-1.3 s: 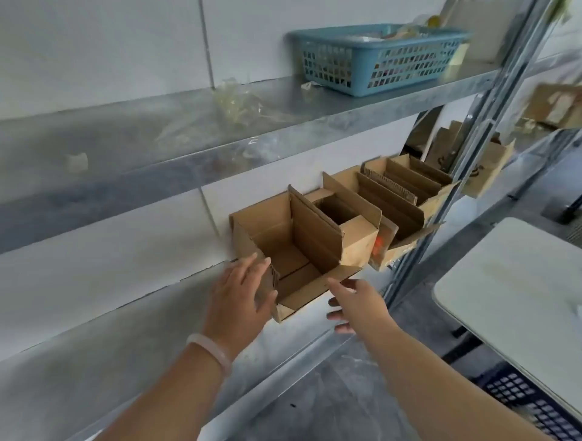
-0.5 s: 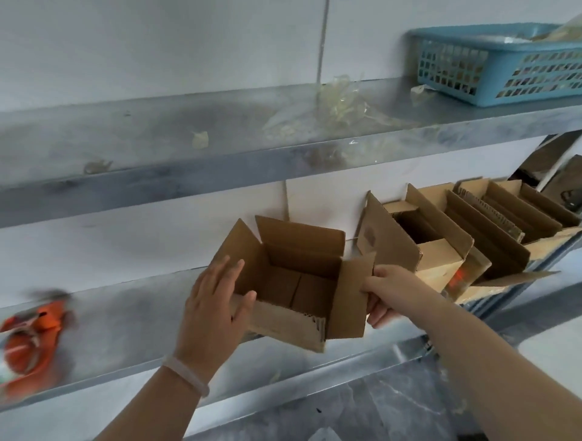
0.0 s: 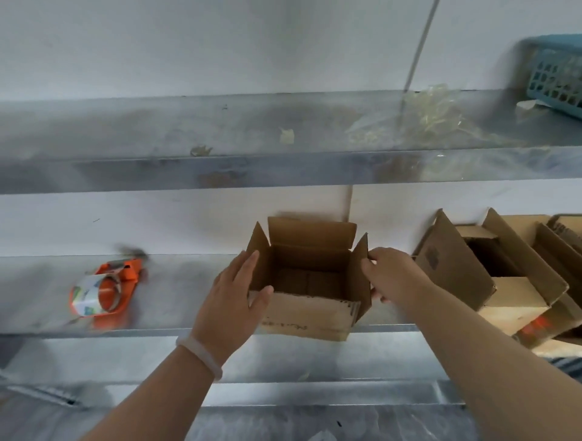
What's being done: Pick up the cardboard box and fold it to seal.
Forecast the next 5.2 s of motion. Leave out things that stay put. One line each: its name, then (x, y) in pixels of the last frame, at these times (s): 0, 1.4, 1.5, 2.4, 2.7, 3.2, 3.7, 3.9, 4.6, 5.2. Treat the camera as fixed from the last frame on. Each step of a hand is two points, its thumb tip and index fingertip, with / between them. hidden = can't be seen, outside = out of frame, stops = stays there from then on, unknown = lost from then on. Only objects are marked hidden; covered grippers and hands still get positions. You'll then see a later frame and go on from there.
small brown cardboard box: (307, 284) (303, 279) (303, 280) (302, 284) stops
left hand: (269, 284)/(256, 248) (279, 301)/(285, 296) (288, 307)/(295, 294) (280, 298)/(255, 256) (279, 299)/(249, 254) (279, 295)/(273, 265) (278, 292)/(273, 271) (278, 295)/(273, 264) (279, 293)/(275, 269) (249, 281)/(241, 264)
right hand: (365, 258)/(362, 266) (333, 307)/(340, 305) (328, 310)/(327, 307) (324, 296)/(348, 228) (327, 250)/(351, 203) (332, 286)/(329, 265) (314, 293)/(323, 261) (308, 299)/(322, 268) (299, 304)/(306, 278) (301, 316)/(306, 282)

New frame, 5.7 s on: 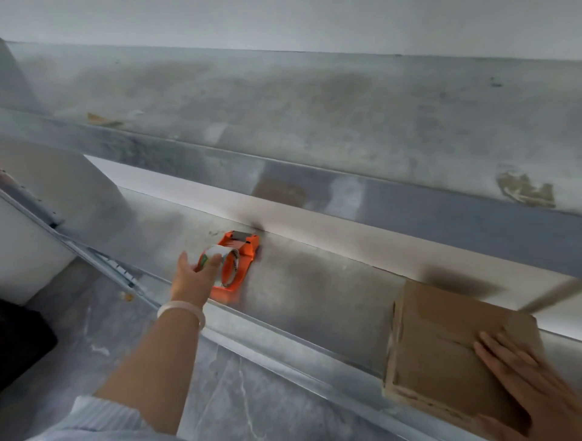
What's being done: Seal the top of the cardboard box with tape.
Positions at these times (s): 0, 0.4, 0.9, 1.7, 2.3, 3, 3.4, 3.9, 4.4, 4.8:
small brown cardboard box: (459, 358) (459, 358) (475, 369) (480, 381) (480, 381) (477, 375) (478, 377) (480, 382) stops
orange tape dispenser with tape roll: (227, 262) (246, 270) (426, 307) (472, 309) (487, 314) (534, 336) (502, 334) (499, 339) (499, 339) (509, 343)
left hand: (220, 255)/(189, 253) (242, 264)/(228, 275) (383, 301)/(391, 292) (428, 305)/(448, 309) (442, 311)/(477, 319) (431, 335)/(434, 319) (426, 340)/(427, 325) (407, 274)/(418, 277) (433, 285)/(444, 293) (427, 294)/(432, 297)
right hand: (463, 405)/(461, 337) (466, 410)/(470, 344) (494, 405)/(481, 332) (513, 333)/(481, 322) (529, 336)/(476, 320) outside/(517, 315) (533, 355)/(499, 304) (551, 373)/(490, 306) (552, 374)/(489, 309) (563, 375)/(497, 303)

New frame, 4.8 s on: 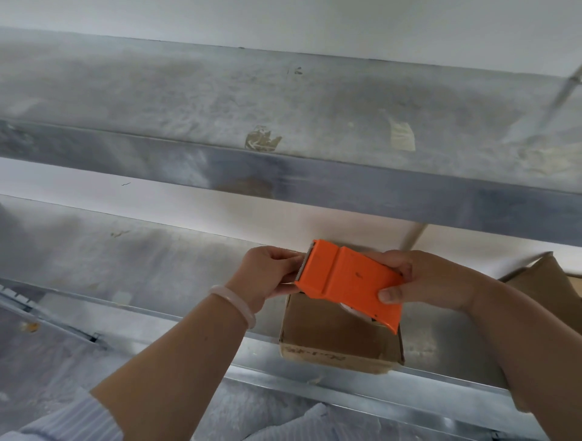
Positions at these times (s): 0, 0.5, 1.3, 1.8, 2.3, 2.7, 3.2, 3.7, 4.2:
small brown cardboard box: (340, 322) (340, 322) (340, 322) (340, 316) (345, 317) (349, 318) (360, 316) stops
orange tape dispenser with tape roll: (351, 284) (357, 286) (351, 286) (348, 283) (355, 284) (384, 291) (397, 293) (396, 294) (426, 299)
left hand: (302, 258)/(307, 261) (276, 263)/(279, 264) (286, 282)/(290, 282) (286, 286)/(286, 273) (292, 290)/(300, 281) (293, 293)/(301, 282) (333, 315)/(315, 260) (356, 327)/(330, 264) (353, 324)/(330, 265)
right hand: (377, 298)/(349, 256) (381, 299)/(352, 261) (368, 293)/(345, 258) (360, 284)/(347, 266) (366, 281)/(349, 263) (399, 289)/(377, 270) (403, 289)/(388, 274) (403, 288)/(381, 272) (436, 295)/(415, 277)

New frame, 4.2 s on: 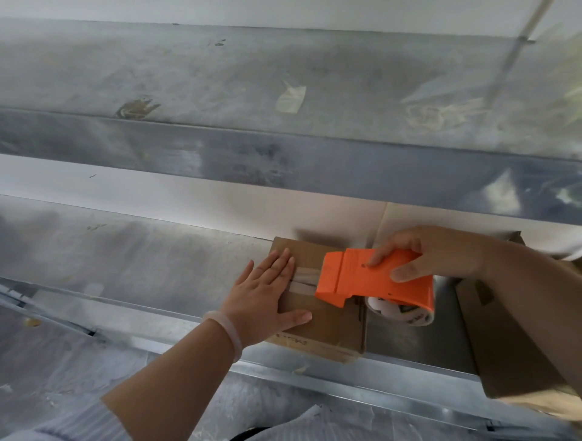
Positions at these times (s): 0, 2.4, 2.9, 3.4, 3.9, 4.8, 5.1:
small brown cardboard box: (309, 300) (306, 296) (305, 293) (309, 294) (309, 295) (302, 295) (294, 295)
orange tape dispenser with tape roll: (377, 283) (422, 305) (421, 306) (429, 317) (439, 328) (437, 338) (447, 347)
left hand: (310, 310)/(294, 252) (298, 315)/(310, 257) (342, 299)/(349, 262) (341, 299)/(350, 261) (341, 299)/(350, 262) (337, 300)/(349, 264) (332, 304)/(343, 272)
right hand: (387, 279)/(368, 260) (427, 307)/(407, 286) (428, 316)/(410, 294) unknown

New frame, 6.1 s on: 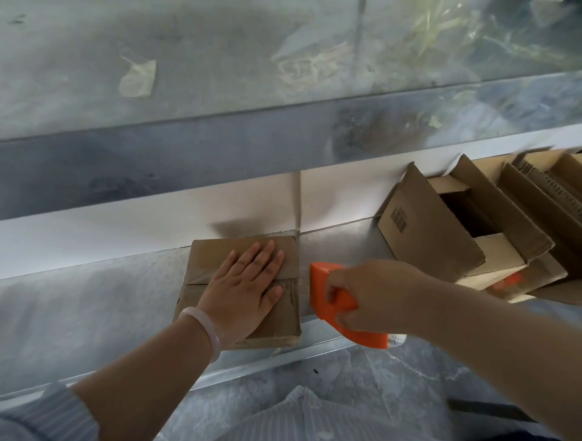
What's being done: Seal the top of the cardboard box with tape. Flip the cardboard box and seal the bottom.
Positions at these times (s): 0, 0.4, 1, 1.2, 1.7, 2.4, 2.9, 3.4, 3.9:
small brown cardboard box: (240, 291) (240, 291) (219, 293) (215, 294) (208, 295) (207, 295) (207, 289) (200, 290) (207, 287)
orange tape dispenser with tape roll: (353, 306) (342, 310) (341, 255) (328, 258) (321, 258) (304, 268) stops
left hand: (275, 286)/(280, 245) (279, 285)/(281, 247) (257, 282)/(256, 251) (252, 283)/(250, 255) (244, 283)/(242, 244) (198, 298)/(154, 260) (180, 273)/(167, 270) (163, 276)/(151, 246) (198, 306)/(187, 287)
right hand: (336, 310)/(322, 292) (316, 302)/(312, 293) (376, 297)/(331, 247) (355, 285)/(316, 246) (319, 314)/(305, 271) (238, 284)/(267, 254) (225, 259)/(249, 259) (232, 267)/(241, 232) (211, 313)/(235, 277)

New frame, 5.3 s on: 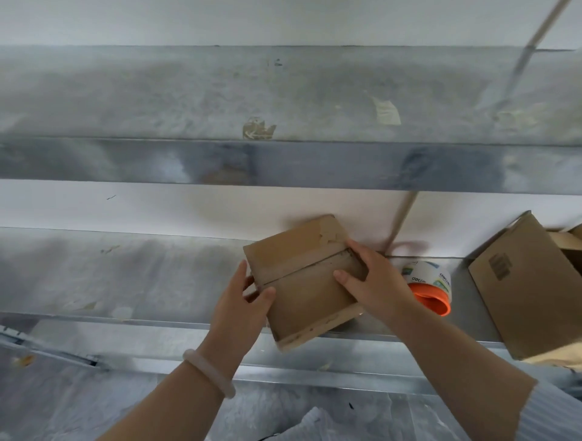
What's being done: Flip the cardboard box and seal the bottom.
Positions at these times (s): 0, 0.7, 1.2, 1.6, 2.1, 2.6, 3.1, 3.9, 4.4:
small brown cardboard box: (305, 280) (292, 282) (303, 281) (309, 279) stops
orange tape dispenser with tape roll: (422, 286) (422, 286) (422, 286) (410, 292) (425, 284) (446, 281) (443, 282) (399, 312) (383, 312)
left hand: (269, 287)/(250, 253) (272, 305)/(246, 273) (287, 310)/(272, 268) (335, 290)/(330, 259) (425, 289)/(427, 306) (417, 289)/(421, 293) (407, 284)/(421, 291) (336, 262)/(352, 276) (319, 260)/(325, 281)
right hand: (335, 271)/(346, 235) (306, 339)/(322, 276) (397, 288)/(416, 241) (427, 315)/(442, 274) (425, 332)/(446, 300) (500, 275)/(497, 253) (479, 285)/(434, 249) (420, 342)/(393, 293) (405, 341)/(379, 294)

